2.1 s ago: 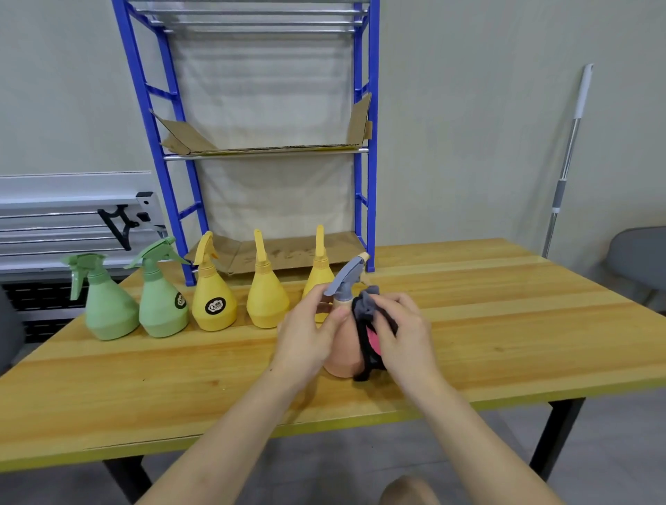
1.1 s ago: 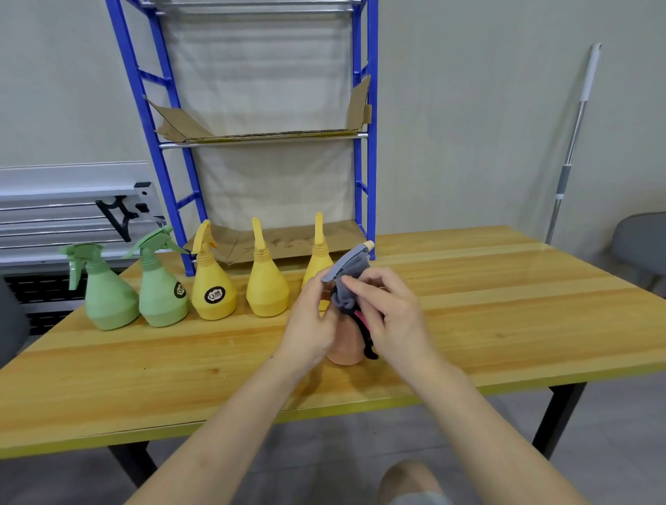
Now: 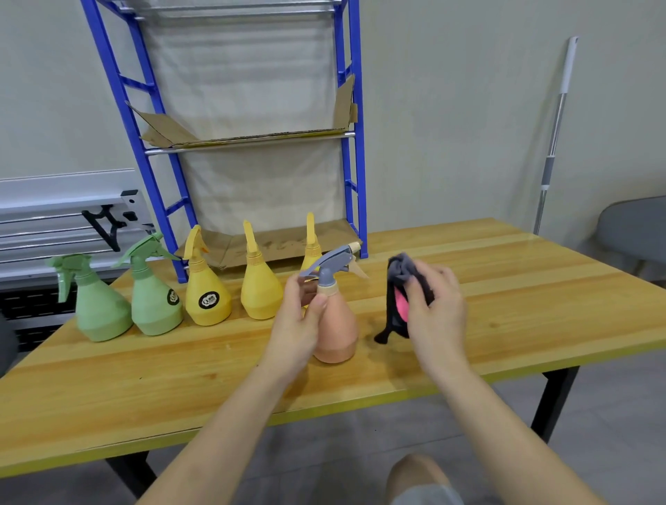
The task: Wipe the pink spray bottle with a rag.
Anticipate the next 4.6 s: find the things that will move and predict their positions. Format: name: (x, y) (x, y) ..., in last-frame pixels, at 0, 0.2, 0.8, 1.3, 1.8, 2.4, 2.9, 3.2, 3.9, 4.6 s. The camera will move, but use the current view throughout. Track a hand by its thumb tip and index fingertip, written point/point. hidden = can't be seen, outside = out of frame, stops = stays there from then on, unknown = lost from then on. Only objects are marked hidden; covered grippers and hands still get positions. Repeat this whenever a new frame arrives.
gray and pink rag: (401, 297) (370, 290) (372, 273) (373, 252) (355, 257) (379, 288) (380, 298) (340, 273) (329, 270) (330, 274)
left hand: (322, 293)/(320, 274) (326, 293)/(324, 275) (348, 281)/(329, 266) (338, 284)/(334, 278) (339, 282)/(334, 278) (322, 289)/(321, 280) (343, 305)/(326, 279) (344, 311)/(332, 286) (342, 308)/(305, 276) (345, 310)/(303, 264)
right hand: (411, 279)/(405, 259) (379, 269)/(368, 250) (383, 252)/(370, 235) (387, 237)/(370, 225) (365, 248)/(345, 243) (377, 261)/(357, 251) (384, 272)/(365, 258) (355, 257)/(344, 242) (338, 265)/(327, 248) (339, 271)/(327, 256)

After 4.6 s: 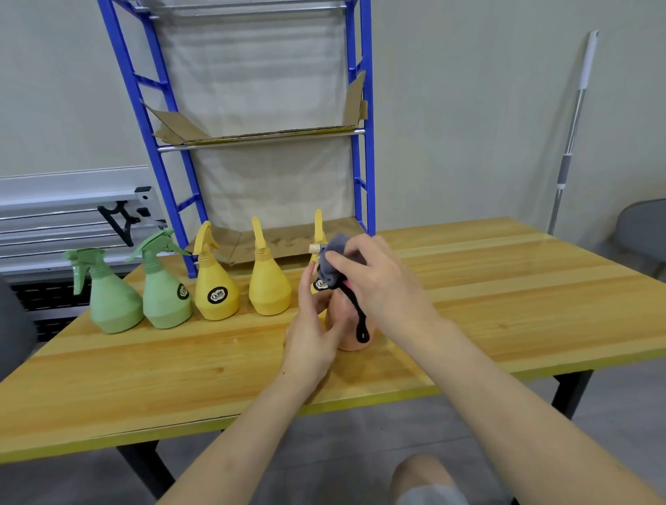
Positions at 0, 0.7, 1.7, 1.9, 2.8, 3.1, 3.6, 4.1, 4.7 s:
pink spray bottle: (346, 310) (428, 234) (433, 232) (430, 235) (340, 303) (330, 308) (323, 310) stops
gray and pink rag: (337, 271) (418, 319) (450, 243) (448, 248) (374, 315) (377, 321) (341, 318) (337, 313) (339, 313)
left hand: (351, 307)/(310, 261) (353, 288)/(350, 256) (428, 232)/(426, 223) (427, 233)/(423, 227) (357, 300)/(331, 285) (331, 269)/(309, 251) (320, 266)/(333, 263) stops
right hand: (346, 268)/(334, 253) (430, 296)/(414, 285) (459, 228)/(448, 218) (454, 232)/(443, 224) (376, 297)/(364, 296) (382, 302)/(367, 290) (343, 303)/(341, 281) (340, 292)/(337, 276) (342, 301)/(332, 289)

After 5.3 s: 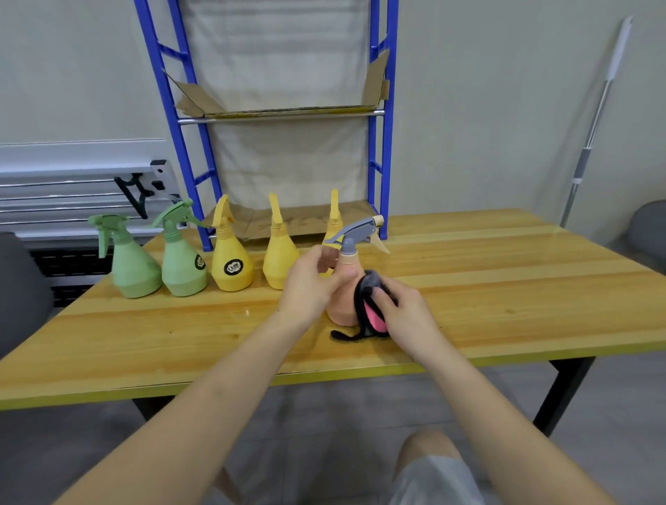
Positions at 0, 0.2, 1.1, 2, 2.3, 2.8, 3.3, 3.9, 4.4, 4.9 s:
gray and pink rag: (369, 307) (370, 305) (372, 291) (369, 300) (377, 315) (373, 303) (364, 297) (372, 310) (383, 328) (378, 326)
left hand: (352, 267)/(339, 253) (347, 268)/(340, 253) (350, 267)/(354, 256) (348, 279)/(343, 261) (344, 280)/(340, 264) (340, 282)/(341, 260) (347, 278)/(343, 265) (340, 290)/(337, 261) (339, 291)/(336, 261) (348, 289)/(337, 263)
right hand: (375, 290)/(362, 281) (378, 286)/(363, 284) (369, 263)/(358, 250) (368, 279)/(356, 261) (375, 297)/(362, 286) (372, 285)/(361, 267) (366, 270)/(351, 258) (369, 287)/(354, 285) (387, 319)/(370, 303) (380, 321)/(367, 314)

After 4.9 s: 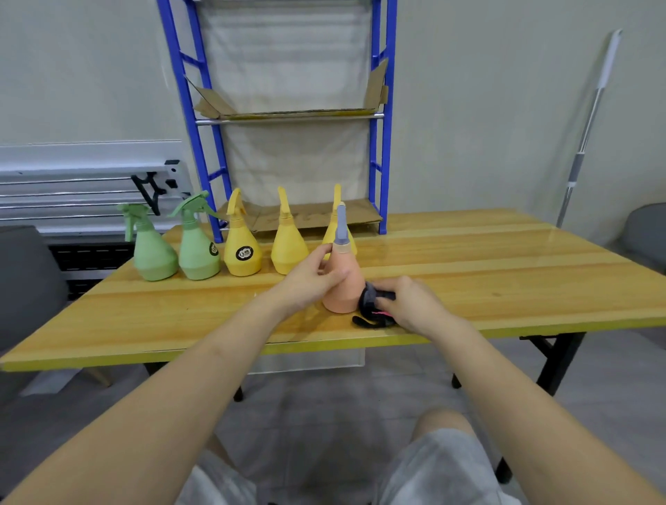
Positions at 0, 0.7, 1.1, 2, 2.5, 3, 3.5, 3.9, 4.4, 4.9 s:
pink spray bottle: (342, 271) (339, 237) (340, 238) (335, 230) (330, 218) (340, 222) (331, 208) (341, 216) (348, 248) (340, 279)
gray and pink rag: (375, 305) (360, 266) (374, 277) (366, 273) (355, 251) (375, 262) (355, 248) (371, 257) (370, 263) (359, 284)
left hand: (348, 269)/(338, 248) (327, 209)/(334, 210) (325, 208)/(332, 200) (323, 203)/(330, 194) (339, 192)/(327, 205) (333, 198)/(341, 198) (344, 210)/(334, 204) (344, 214)/(344, 202) (373, 266)/(358, 217) (364, 295)/(356, 258)
right hand: (377, 300)/(365, 295) (367, 266)/(361, 235) (383, 247)/(366, 237) (374, 245)/(364, 228) (350, 261)/(359, 226) (384, 235)/(372, 221) (353, 255)/(361, 220) (379, 233)/(370, 214) (366, 235)/(359, 222) (349, 268)/(346, 250)

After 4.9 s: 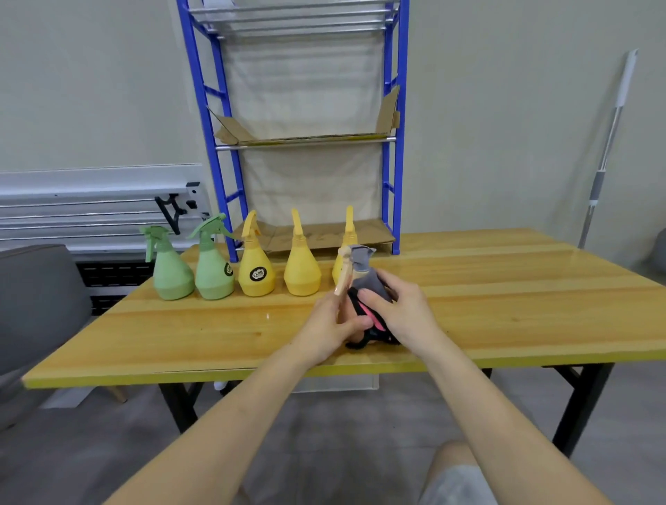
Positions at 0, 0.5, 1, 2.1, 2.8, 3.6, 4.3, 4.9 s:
pink spray bottle: (351, 302) (352, 302) (349, 302) (345, 301) (346, 302) (349, 301) (382, 278) (405, 256)
gray and pink rag: (370, 307) (378, 317) (375, 321) (371, 320) (373, 319) (379, 332) (417, 312) (445, 284)
left hand: (375, 318)/(367, 280) (364, 307)/(349, 286) (344, 305)/(342, 292) (352, 306)/(336, 279) (352, 310)/(343, 278) (354, 307)/(346, 278) (390, 282)/(372, 255) (413, 256)/(394, 239)
right hand: (361, 291)/(358, 272) (372, 293)/(360, 285) (367, 307)/(363, 283) (366, 300)/(350, 289) (368, 300)/(355, 282) (372, 320)/(363, 300) (419, 297)/(408, 280) (452, 277)/(442, 273)

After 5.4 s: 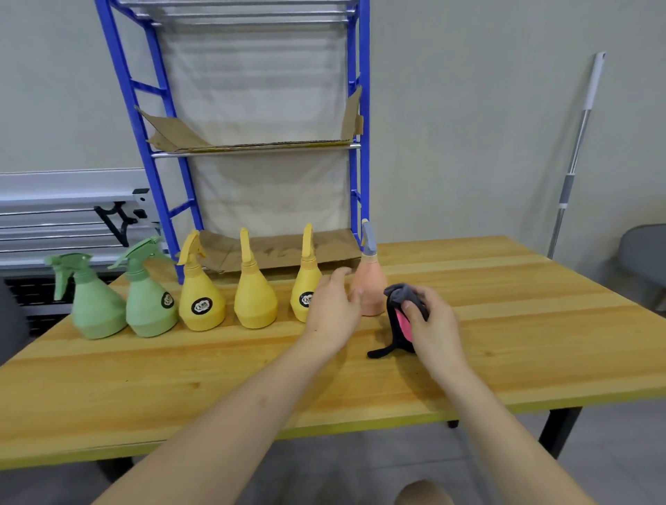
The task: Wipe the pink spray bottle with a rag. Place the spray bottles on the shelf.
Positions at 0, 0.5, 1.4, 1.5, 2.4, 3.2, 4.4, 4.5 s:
gray and pink rag: (402, 320) (212, 340) outside outside outside outside hidden hidden
green spray bottle: (149, 296) (149, 296) (149, 296) (149, 296) (149, 296) (156, 302) (235, 232) (240, 234)
yellow spray bottle: (201, 293) (201, 293) (201, 293) (201, 293) (201, 293) (203, 295) (279, 230) (282, 233)
left hand: (357, 285)/(346, 264) (171, 335)/(174, 317) outside outside (76, 287)/(84, 273) (155, 277)/(145, 266) (235, 215)/(229, 208) (240, 216)/(234, 209)
right hand: (408, 305)/(399, 292) (223, 324)/(213, 312) outside/(0, 396) outside (131, 283)/(126, 275) (174, 264)/(181, 243) (272, 203)/(269, 196) (277, 206)/(277, 198)

